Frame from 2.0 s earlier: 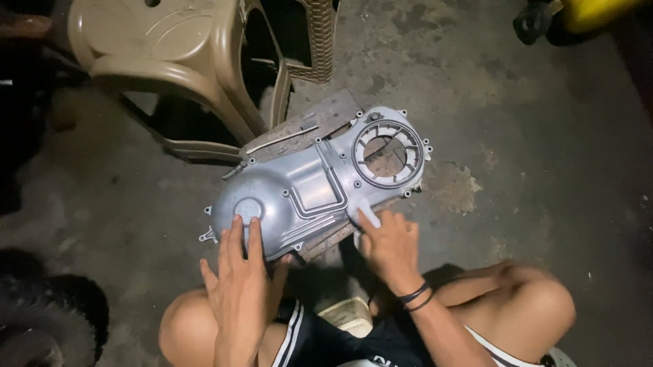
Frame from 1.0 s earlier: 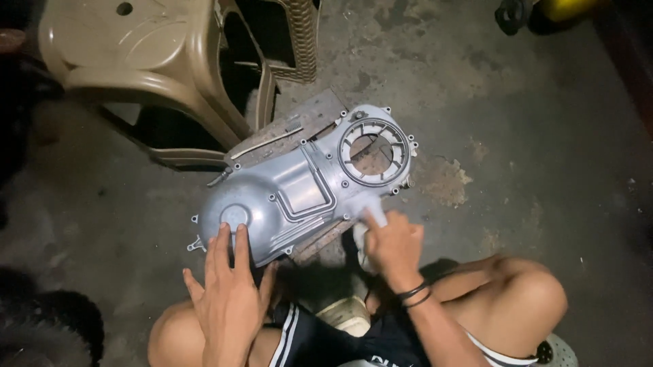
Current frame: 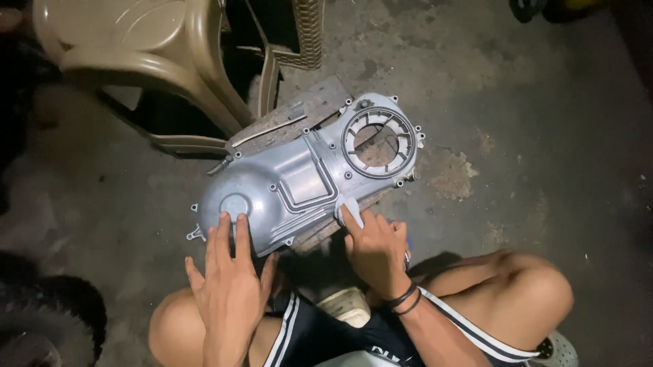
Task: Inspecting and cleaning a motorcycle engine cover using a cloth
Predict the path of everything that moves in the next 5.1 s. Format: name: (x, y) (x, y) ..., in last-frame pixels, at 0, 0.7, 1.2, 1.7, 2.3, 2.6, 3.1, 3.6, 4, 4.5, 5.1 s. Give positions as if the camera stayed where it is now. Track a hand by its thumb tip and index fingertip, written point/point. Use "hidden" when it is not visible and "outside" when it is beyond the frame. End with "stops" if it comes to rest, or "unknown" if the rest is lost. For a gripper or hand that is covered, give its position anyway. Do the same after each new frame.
white cleaning cloth: (348, 210) (344, 212) (340, 220) (344, 212) (349, 197) (352, 200) (348, 199) (349, 207) (354, 199) (349, 195) (355, 199)
right hand: (353, 231)/(344, 201) (344, 235)/(344, 203) (335, 252)/(339, 219) (343, 236)/(347, 199) (339, 208)/(338, 170) (343, 217)/(338, 179) (346, 192)/(339, 175) (351, 211)/(343, 189) (357, 198)/(355, 191) (344, 178)/(338, 165) (362, 203)/(355, 192)

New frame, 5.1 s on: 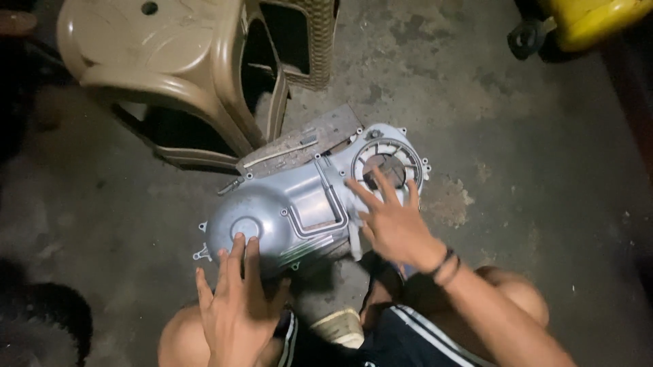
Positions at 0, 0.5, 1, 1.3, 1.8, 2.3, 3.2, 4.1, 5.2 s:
white cleaning cloth: (358, 224) (358, 224) (355, 228) (358, 214) (352, 229) (357, 226) (355, 223) (372, 221) (389, 220)
right hand: (365, 229)/(358, 216) (367, 232)/(354, 205) (347, 196)/(348, 189) (360, 221)/(368, 217) (350, 201)/(347, 197) (369, 230)/(360, 221) (352, 212)/(348, 192) (374, 242)/(373, 224) (373, 247)/(365, 213)

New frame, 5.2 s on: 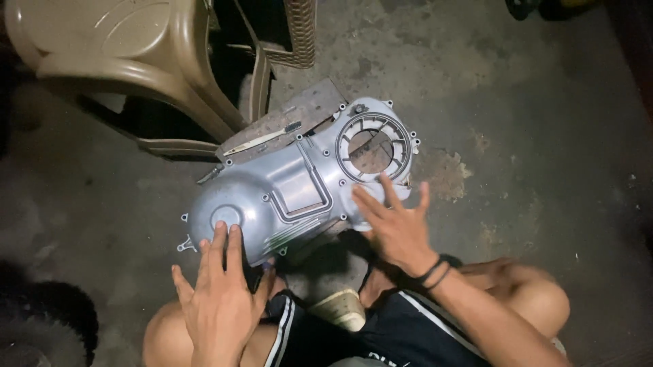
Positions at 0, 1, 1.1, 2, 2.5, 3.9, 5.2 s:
silver motorcycle engine cover: (298, 190) (300, 188) (300, 188) (299, 240) stops
white cleaning cloth: (375, 200) (371, 203) (379, 200) (375, 202) (379, 182) (386, 264) (473, 227)
left hand: (277, 271)/(233, 229) (275, 265)/(233, 226) (274, 265)/(233, 226) (310, 335)/(299, 290) (357, 317)/(352, 274) (369, 278)/(363, 251) (371, 291)/(366, 249)
right hand: (361, 228)/(350, 193) (363, 228)/(347, 196) (371, 217)/(362, 186) (346, 227)/(341, 194) (398, 194)/(389, 170) (423, 226)/(435, 194) (406, 165)/(405, 164)

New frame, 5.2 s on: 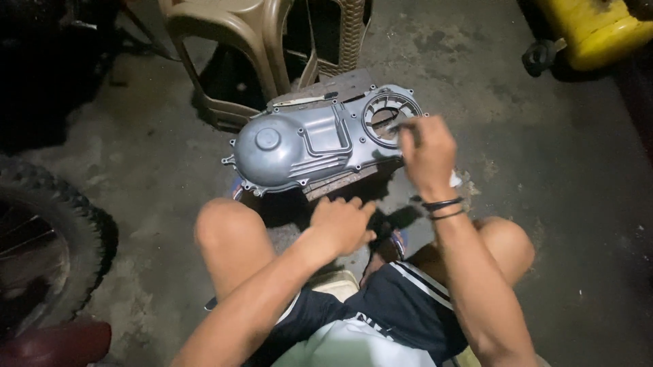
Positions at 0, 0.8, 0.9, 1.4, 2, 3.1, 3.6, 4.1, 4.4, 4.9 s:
white cleaning cloth: (452, 178) (415, 158) (427, 163) (413, 153) (410, 155) (367, 201) (372, 198) (391, 192) (384, 197) (410, 188)
left hand: (370, 234)/(370, 205) (305, 160)/(308, 147) (304, 157)/(308, 146) (305, 160)/(311, 147) (308, 154)/(312, 146) (310, 155)/(312, 148) (314, 156)/(319, 146) (342, 163)/(339, 141) (345, 185)/(342, 143) (348, 169)/(336, 135)
right hand: (405, 128)/(405, 126) (371, 149)/(369, 147) (383, 155)/(380, 154) (370, 145)/(371, 147) (368, 146)/(367, 147) (360, 172)/(359, 155) (377, 160)/(378, 155) (409, 151)/(407, 147) (424, 143)/(427, 137) (420, 148)/(417, 139)

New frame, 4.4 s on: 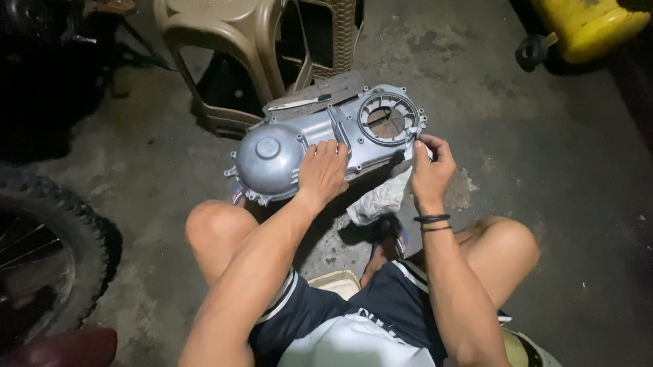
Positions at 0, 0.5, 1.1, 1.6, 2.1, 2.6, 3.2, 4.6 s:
white cleaning cloth: (382, 198) (406, 188) (367, 194) (376, 197) (375, 191) (378, 194) stops
left hand: (343, 187)/(339, 146) (344, 172)/(332, 138) (349, 175)/(334, 140) (350, 171)/(332, 140) stops
right hand: (419, 144)/(422, 138) (415, 148)/(412, 140) (370, 156)/(372, 152) (403, 142)/(404, 140) (375, 155)/(375, 151) (402, 139)/(402, 138) (406, 136)/(408, 135) (374, 153)/(373, 149)

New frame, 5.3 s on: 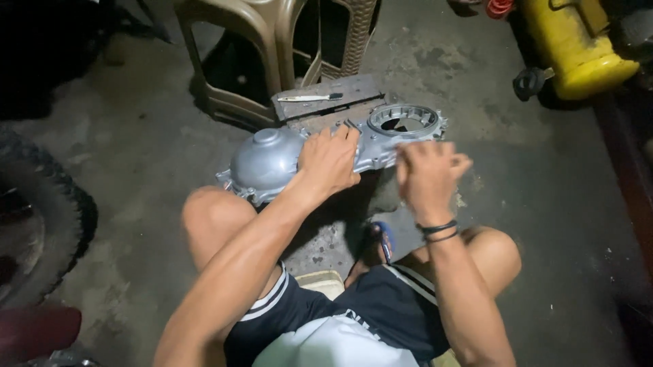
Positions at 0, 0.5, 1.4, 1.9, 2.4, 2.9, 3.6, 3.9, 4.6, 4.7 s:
silver motorcycle engine cover: (333, 151) (333, 151) (345, 153) stops
white cleaning cloth: (388, 192) (360, 211) (360, 216) (348, 220) (346, 226) (349, 219) (346, 217) (350, 207) (342, 212) (356, 217)
left hand: (354, 173)/(346, 143) (355, 173)/(347, 137) (367, 135)/(362, 140) (367, 134)/(362, 143) (367, 135)/(362, 142) (367, 136)/(362, 144) (367, 135)/(359, 143) (369, 136)/(361, 145) stops
right hand: (401, 157)/(400, 149) (378, 167)/(379, 167) (364, 176)/(363, 180) (354, 185)/(356, 185) (366, 169)/(367, 172) (369, 164)/(370, 165) (349, 185)/(348, 181) (348, 191)/(347, 183) (334, 189)/(335, 185) (354, 179)/(358, 174)

